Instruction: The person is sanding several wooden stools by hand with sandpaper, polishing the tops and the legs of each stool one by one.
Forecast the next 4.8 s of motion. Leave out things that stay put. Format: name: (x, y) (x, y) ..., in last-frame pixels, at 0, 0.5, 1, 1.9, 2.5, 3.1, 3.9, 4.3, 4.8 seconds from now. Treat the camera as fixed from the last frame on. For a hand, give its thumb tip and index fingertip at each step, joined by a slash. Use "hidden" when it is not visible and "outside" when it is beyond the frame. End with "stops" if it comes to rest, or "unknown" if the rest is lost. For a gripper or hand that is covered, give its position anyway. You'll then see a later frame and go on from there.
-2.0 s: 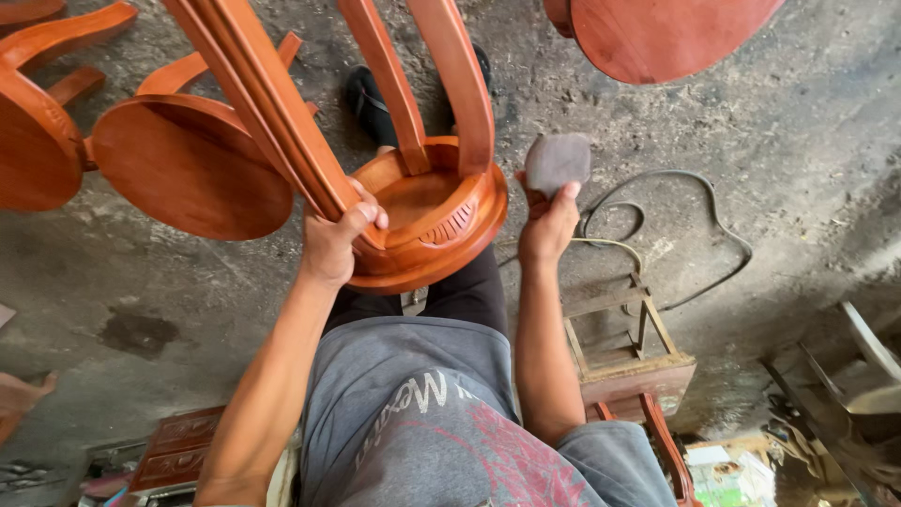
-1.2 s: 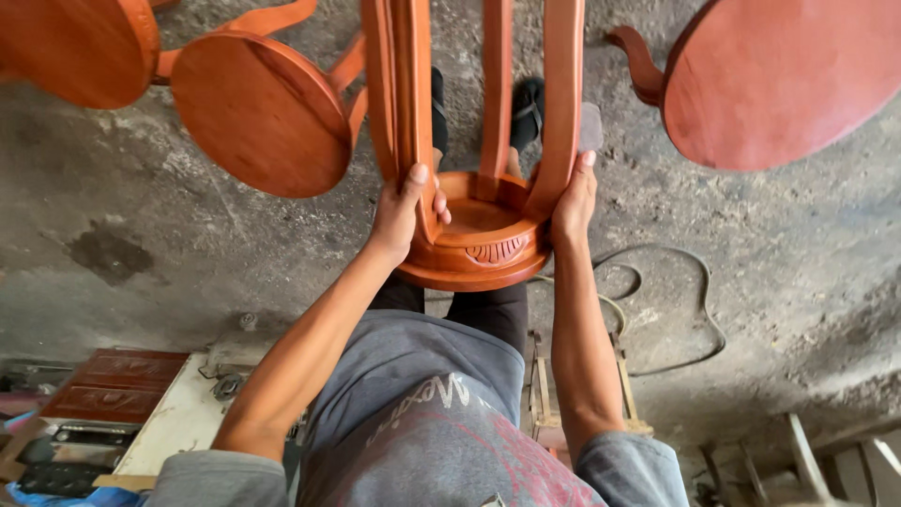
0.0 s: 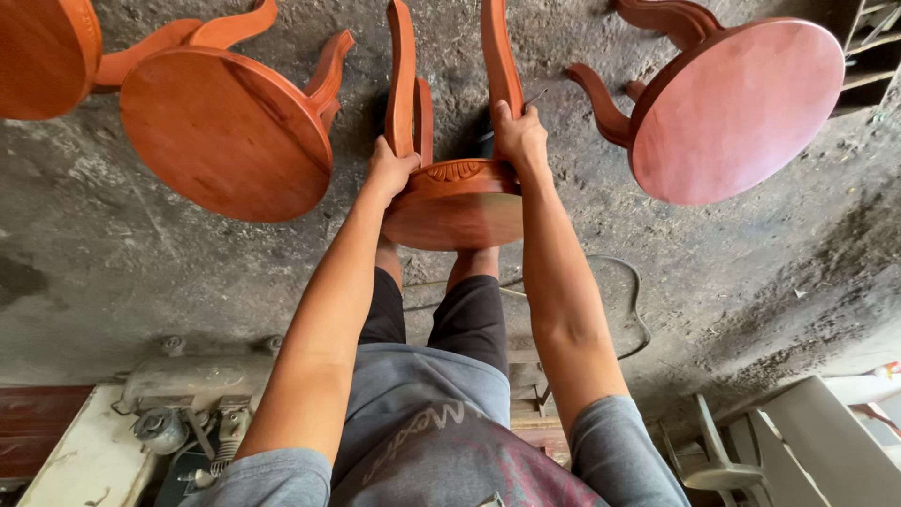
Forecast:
round wooden stool: (453, 204) (459, 196) (458, 192) (452, 104) (454, 93) (479, 88) (517, 54) stops
gray sandpaper piece: (566, 126) (538, 98) (551, 105) (576, 121) (575, 125) (630, 76) (411, 175) (424, 116) (380, 78)
left hand: (419, 155)/(387, 134) (421, 135)/(395, 114) (456, 186)/(465, 139) (437, 107)/(401, 33) (423, 76)/(393, 20) (407, 116)/(373, 92) (348, 156)/(322, 112) (364, 174)/(354, 129) (380, 189)/(375, 147)
right hand: (502, 101)/(530, 104) (510, 96)/(534, 104) (526, 77)/(520, 99) (586, 141)/(562, 129) (583, 144)/(564, 133) (630, 105)/(601, 100) (430, 202)/(407, 180) (449, 137)/(434, 107) (424, 119)/(400, 90)

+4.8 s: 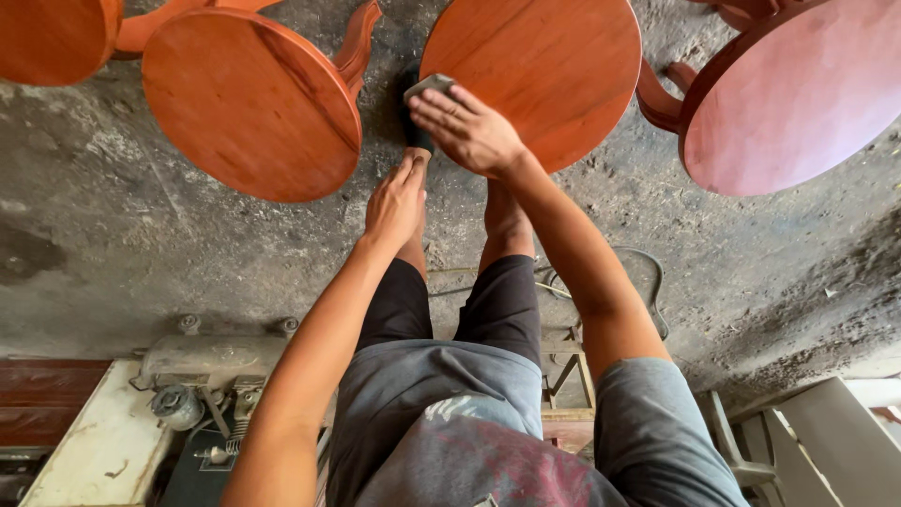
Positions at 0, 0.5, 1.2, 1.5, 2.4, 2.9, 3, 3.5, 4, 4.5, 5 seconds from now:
gray sandpaper piece: (429, 89) (536, 139) (574, 147) (574, 203) (506, 486) outside (438, 505) (304, 412) (123, 286) outside (14, 391)
left hand: (424, 197)/(420, 156) (468, 142)/(511, 111) (499, 116)/(537, 91) (509, 181)/(534, 171) (333, 397)/(313, 359) (242, 385)/(231, 342) (177, 396)/(164, 353) outside outside outside outside
right hand: (469, 126)/(448, 98) (538, 189)/(524, 158) (562, 183)/(554, 159) (573, 225)/(578, 210) (526, 471)/(532, 465) outside/(453, 498) (439, 492)/(449, 478) (241, 397)/(257, 372) (79, 275)/(120, 264) outside (3, 384)/(48, 368)

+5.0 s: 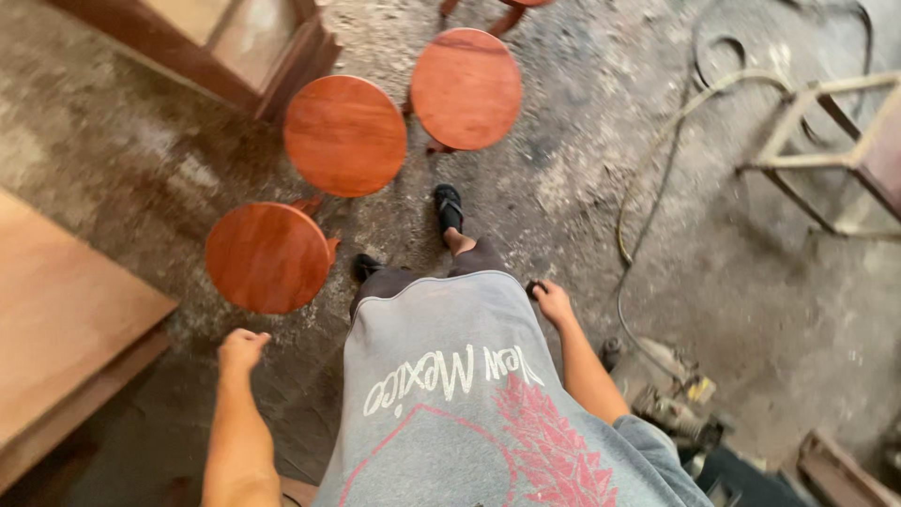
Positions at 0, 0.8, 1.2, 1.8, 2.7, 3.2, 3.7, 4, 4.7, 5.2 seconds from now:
gray sandpaper piece: (535, 289) (647, 284) (671, 254) (701, 216) (648, 173) (597, 141) (534, 136) (530, 133) (533, 144) (535, 139)
left hand: (277, 324)/(261, 331) (460, 291)/(447, 295) (504, 239)/(491, 240) (525, 132)/(520, 129) (495, 86)/(484, 37) (504, 102)/(485, 49) (510, 90)/(501, 49) (514, 91)/(505, 57) (513, 102)/(510, 77) (506, 104)/(515, 86)
right hand: (529, 280)/(532, 272) (651, 271)/(650, 264) (682, 278)/(674, 283) (703, 203)/(697, 204) (652, 166)/(646, 165) (602, 140)/(592, 143) (539, 140)/(531, 138) (533, 134)/(525, 131) (535, 142)/(532, 143) (538, 138)/(535, 140)

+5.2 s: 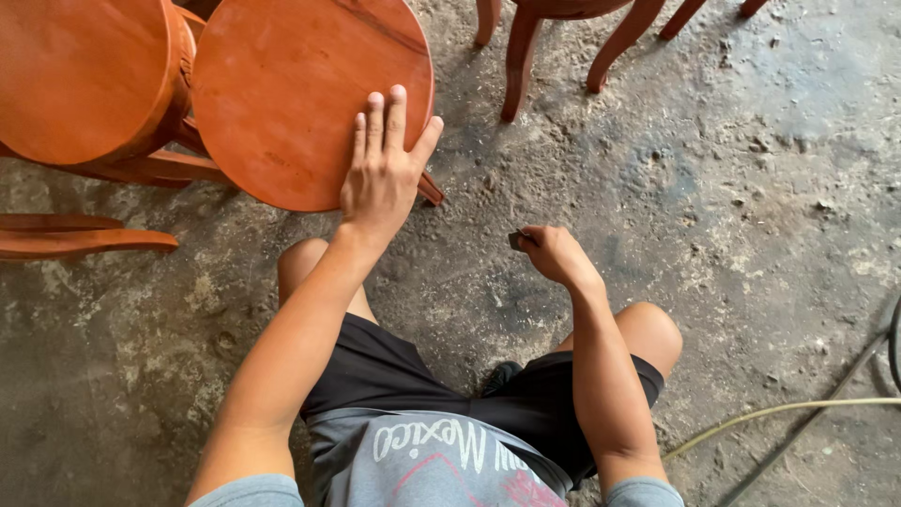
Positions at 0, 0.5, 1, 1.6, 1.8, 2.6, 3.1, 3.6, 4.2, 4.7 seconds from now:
round wooden stool with dark streak: (311, 96) (311, 96) (311, 96) (311, 96) (311, 96) (311, 96) (311, 96) (311, 96) (324, 146) (365, 144)
gray sandpaper piece: (518, 239) (527, 238) (527, 230) (541, 225) (540, 225) (541, 222) (542, 222) (551, 228) (554, 246) (540, 254)
left hand: (404, 143)/(438, 114) (405, 141)/(410, 93) (407, 140)/(409, 88) (410, 138)/(402, 83) (410, 133)/(397, 80) (407, 130)/(407, 81) (409, 125)/(415, 79) (442, 209)/(385, 183) (455, 165)/(440, 179) (445, 180)/(439, 175)
right hand: (521, 241)/(522, 240) (529, 240)/(530, 230) (530, 228)/(535, 214) (542, 230)/(542, 221) (541, 231)/(539, 217) (541, 226)/(537, 207) (548, 228)/(543, 205) (558, 239)/(554, 217) (561, 256)/(550, 224) (549, 263)/(538, 237)

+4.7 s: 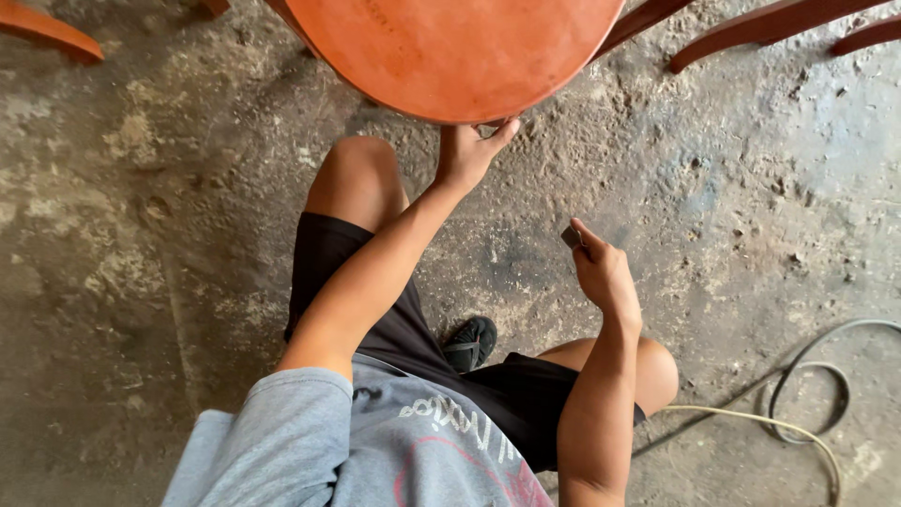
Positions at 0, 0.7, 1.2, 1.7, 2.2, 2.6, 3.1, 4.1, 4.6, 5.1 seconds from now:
round wooden stool with dark streak: (453, 42) (449, 39) (451, 13) (439, 35) (482, 28) (510, 23) (493, 28) hidden hidden (458, 35)
gray sandpaper piece: (572, 237) (532, 214) (476, 248) (367, 147) (386, 112) (435, 118) (514, 112) (487, 133) (482, 142) (504, 75)
left hand: (513, 123)/(504, 113) (518, 128)/(507, 111) (466, 258)/(482, 230) (341, 140)/(348, 119) (356, 101)/(363, 70) (422, 110)/(440, 99) (529, 98)/(539, 87) (490, 133)/(499, 109) (482, 145)/(494, 132) (514, 70)/(525, 67)
right hand: (579, 249)/(575, 218) (540, 219)/(544, 210) (472, 249)/(484, 230) (493, 137)/(488, 74) (551, 72)/(554, 5) (559, 32)/outside (546, 29)/outside unknown

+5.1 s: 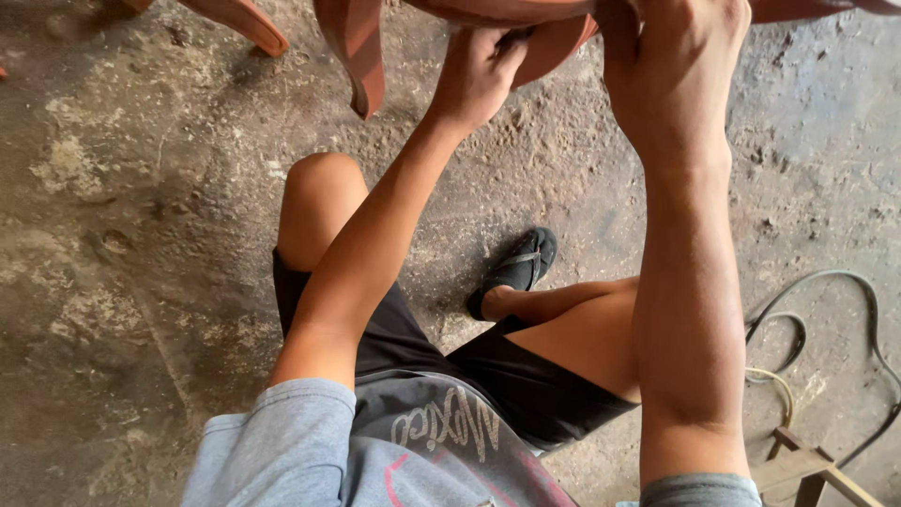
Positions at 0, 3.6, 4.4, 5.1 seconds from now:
round wooden stool with dark streak: (493, 11) outside outside outside
gray sandpaper piece: (510, 39) hidden outside outside
left hand: (524, 35)/(533, 29) outside outside outside
right hand: (621, 2)/(620, 0) outside (637, 149)/(743, 61) (746, 21)/outside

